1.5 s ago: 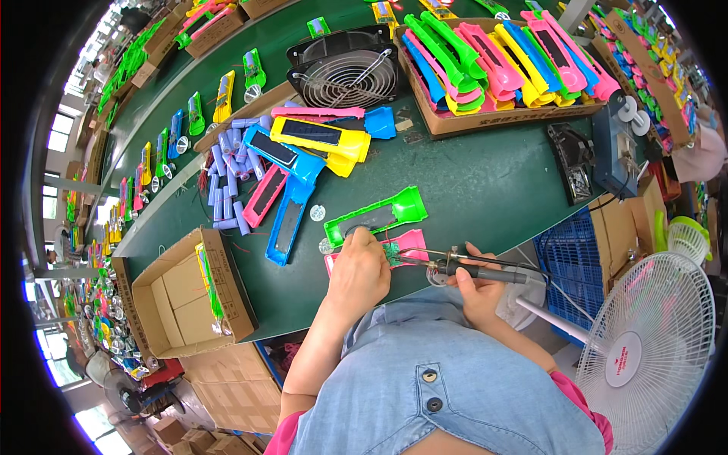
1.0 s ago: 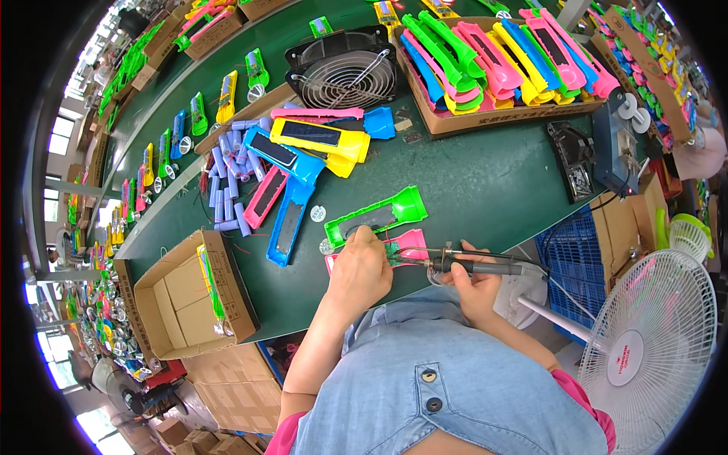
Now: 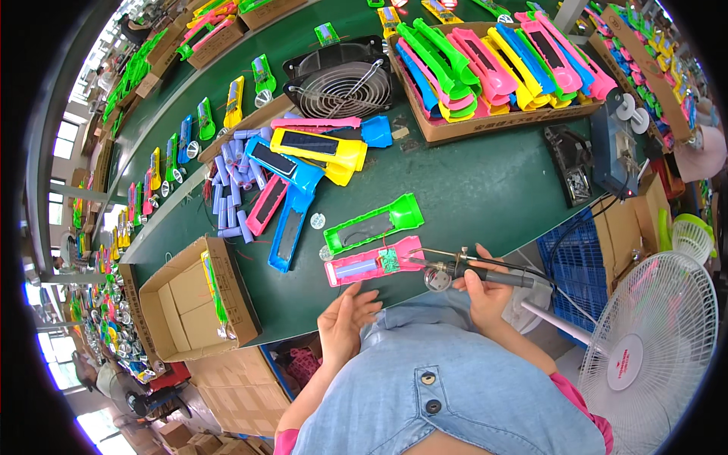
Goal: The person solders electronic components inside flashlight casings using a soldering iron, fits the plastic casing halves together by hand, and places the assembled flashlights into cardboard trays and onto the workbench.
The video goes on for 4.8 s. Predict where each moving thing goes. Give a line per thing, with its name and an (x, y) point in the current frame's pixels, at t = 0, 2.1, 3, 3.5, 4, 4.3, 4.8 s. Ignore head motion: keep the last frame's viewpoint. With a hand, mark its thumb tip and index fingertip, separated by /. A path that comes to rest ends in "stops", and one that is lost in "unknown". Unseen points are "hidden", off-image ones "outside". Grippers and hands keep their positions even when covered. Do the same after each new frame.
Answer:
soldering iron: (475, 273) (468, 281) (507, 257) (524, 230) (518, 237) (517, 231) (518, 227)
pink flashlight casing with circuit board: (377, 262) (377, 262) (377, 262) (390, 262) (242, 60) (255, 66) (252, 67)
green solar panel casing half: (374, 224) (374, 224) (377, 220) (377, 244) (230, 62) (239, 65) (237, 66)
yellow flashlight casing with circuit board: (234, 102) (234, 102) (234, 102) (234, 102) (234, 102) (234, 102) (254, 54)
left hand: (354, 298)/(364, 289) (384, 281)/(388, 275) (337, 240)/(339, 224) (363, 277)/(340, 270) (237, 83)/(215, 84) (253, 87)/(245, 75) (245, 72)/(242, 41)
right hand: (466, 275)/(473, 261) (451, 281)/(457, 269) (492, 256)/(501, 241) (511, 229)/(523, 215) (506, 228)/(510, 222) (510, 229)/(513, 221) (508, 225)/(515, 218)

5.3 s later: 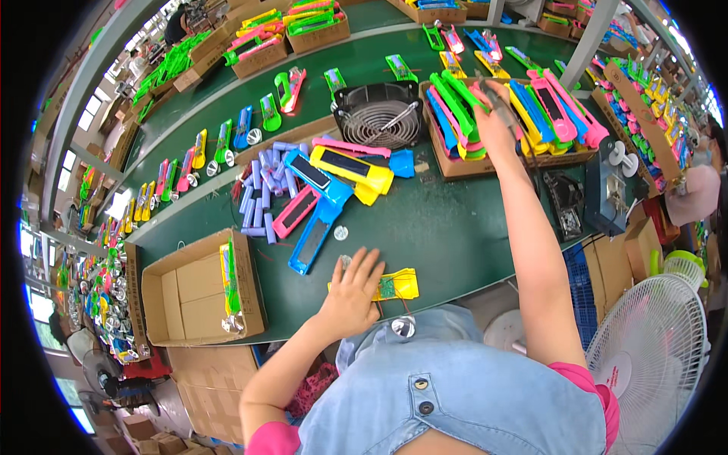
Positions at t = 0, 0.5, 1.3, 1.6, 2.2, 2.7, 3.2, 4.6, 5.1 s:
soldering iron: (500, 109) (472, 259) (440, 262) (437, 263) (463, 277) (459, 269) (457, 265) (456, 266) (450, 266)
green solar panel casing half: (464, 93) (421, 237) (396, 273) (395, 274) (401, 272) (404, 272) (402, 270) (385, 273) (385, 272)
left hand: (372, 304)/(380, 267) (394, 280)/(397, 270) (366, 276)/(367, 276) (365, 278)/(368, 276) (363, 281)/(367, 277) (360, 277)/(363, 274) (393, 304)/(402, 289) (381, 278)/(384, 275) (379, 278)/(382, 275)
right hand: (474, 104)/(485, 84) (459, 265)/(456, 247) (429, 263)/(431, 259) (425, 264)/(426, 261) (448, 283)/(454, 269) (440, 287)/(452, 256) (437, 283)/(450, 253) (445, 270)/(448, 262) (439, 270)/(442, 263)

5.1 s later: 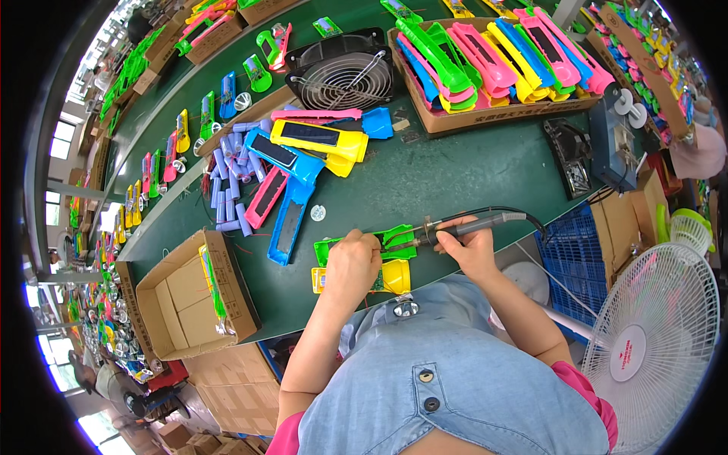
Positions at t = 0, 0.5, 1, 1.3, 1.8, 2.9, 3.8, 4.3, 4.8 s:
soldering iron: (450, 232) (438, 264) (424, 251) (433, 239) (466, 277) (470, 271) (464, 275) stops
yellow flashlight casing with circuit board: (381, 278) (381, 278) (383, 269) (374, 264) stops
green solar panel casing half: (378, 243) (376, 244) (367, 236) (367, 234) (369, 228) stops
left hand: (371, 251)/(374, 247) (373, 250)/(374, 247) (368, 276)/(371, 266) (381, 275)/(380, 269) (378, 279)/(375, 274) (375, 276)/(371, 273) (369, 284)/(369, 277) (377, 289)/(381, 275) (379, 288)/(381, 274)
right hand: (438, 238)/(440, 228) (414, 286)/(420, 248) (409, 289)/(405, 239) (418, 279)/(411, 230) (451, 283)/(456, 267) (457, 273)/(464, 256) (450, 281)/(457, 264) (451, 284)/(459, 266) (446, 284)/(453, 268)

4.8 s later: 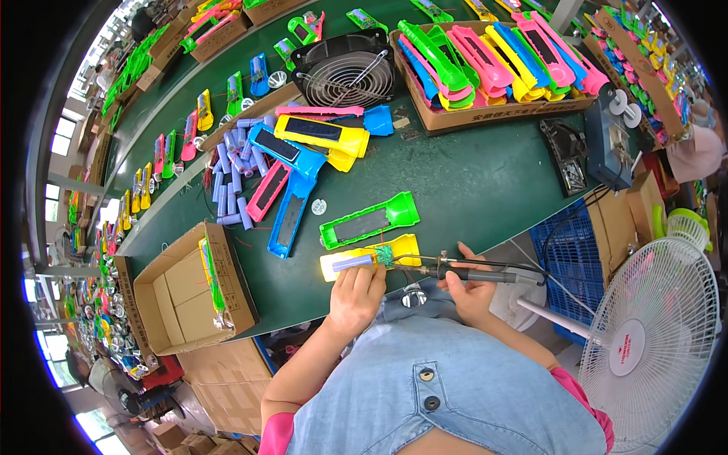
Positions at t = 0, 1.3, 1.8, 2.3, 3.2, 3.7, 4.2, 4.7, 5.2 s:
soldering iron: (461, 273) (492, 255) (517, 227) (520, 216) (516, 216) (472, 75) (501, 168) (449, 248) (432, 226)
yellow flashlight casing with circuit board: (371, 258) (371, 258) (373, 259) (311, 78) (278, 39) stops
green solar panel casing half: (370, 222) (370, 222) (363, 239) (286, 72) (264, 38) stops
blue flashlight casing with circuit board: (258, 74) (258, 74) (258, 74) (258, 74) (281, 56) (359, 256) (366, 270) stops
green solar panel casing half: (435, 56) (435, 56) (435, 56) (435, 56) (435, 56) (432, 53) (416, 145) (393, 240) (391, 243)
left hand: (379, 281)/(381, 267) (375, 273)/(379, 259) (334, 270)/(324, 258) (271, 127)/(240, 107) (277, 69)/(286, 54) (371, 260)/(417, 233) (354, 250)/(361, 241) (357, 251)/(358, 250) (354, 250)/(357, 249)
right hand: (445, 278)/(452, 262) (477, 256)/(484, 241) (506, 222)/(515, 210) (510, 211)/(515, 206) (506, 213)/(512, 207) (443, 80)/(465, 50) (471, 170)/(492, 147) (432, 250)/(435, 236) (420, 228)/(419, 224)

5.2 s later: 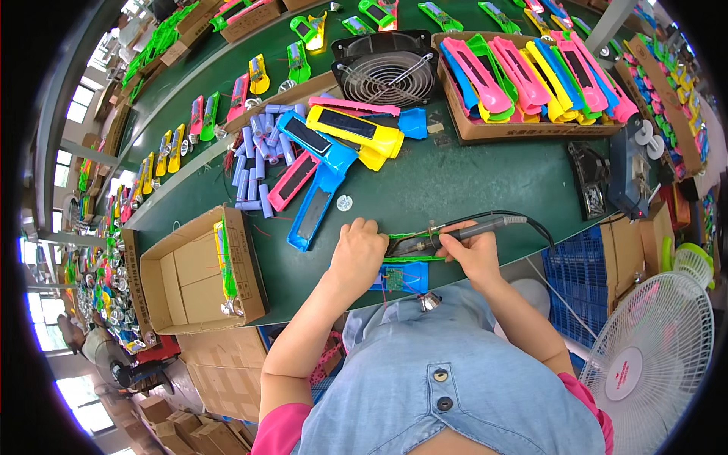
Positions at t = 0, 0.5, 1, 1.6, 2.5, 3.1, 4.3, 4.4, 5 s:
soldering iron: (455, 235) (468, 234) (483, 251) (481, 250) (480, 239) (486, 248) (431, 266) (432, 265) (471, 256)
blue flashlight casing with circuit board: (392, 278) (392, 278) (392, 278) (392, 278) (392, 278) (392, 278) (407, 280) (407, 279) (395, 260)
green solar panel casing half: (412, 247) (416, 247) (421, 247) (420, 245) (403, 248) (405, 248) (403, 245) (403, 244) (394, 226)
left hand: (374, 251)/(377, 249) (373, 250)/(376, 250) (374, 250)/(378, 249) (410, 288)/(420, 274) (397, 249)/(398, 249) (398, 249)/(398, 249) (398, 248)/(395, 247) (399, 249)/(397, 246) (405, 273)/(408, 270)
right hand: (444, 236)/(443, 231) (452, 238)/(451, 233) (461, 264)/(475, 233) (458, 264)/(468, 232) (466, 244)/(468, 233) (469, 252)/(473, 240) (415, 301)/(425, 252) (416, 300)/(426, 252) (437, 287)/(439, 246)

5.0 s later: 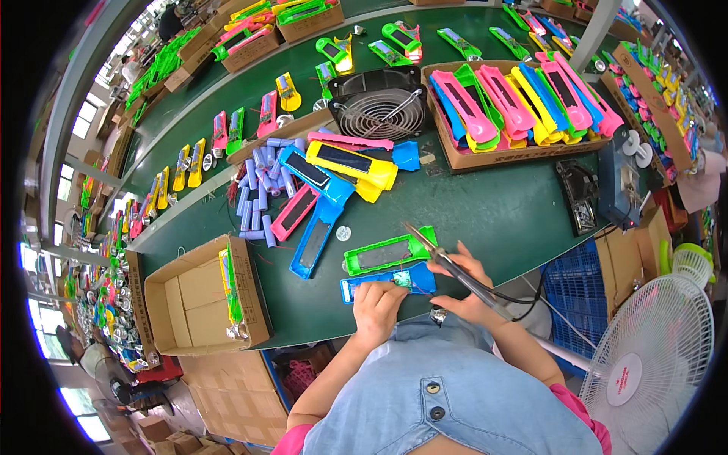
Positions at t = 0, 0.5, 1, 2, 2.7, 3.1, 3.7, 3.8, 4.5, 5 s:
soldering iron: (464, 276) (477, 297) (470, 295) (486, 295) (431, 268) (468, 291) (481, 299) (479, 299) (477, 299) (513, 283)
left hand: (402, 296)/(404, 292) (394, 291)/(390, 289) (392, 291)/(391, 289) (376, 306)/(376, 292) (339, 328)/(350, 316) (383, 305)/(388, 296) (392, 307)/(397, 292) (392, 307)/(398, 292) (391, 308)/(398, 294) (354, 260)/(356, 246)
right hand: (433, 308)/(433, 268) (464, 301)/(471, 288) (454, 298)/(462, 284) (468, 298)/(476, 282) (422, 272)/(415, 252) (447, 288)/(452, 281) (466, 300)/(472, 285) (461, 302)/(468, 288) (464, 301)/(469, 287) (498, 280)/(509, 262)

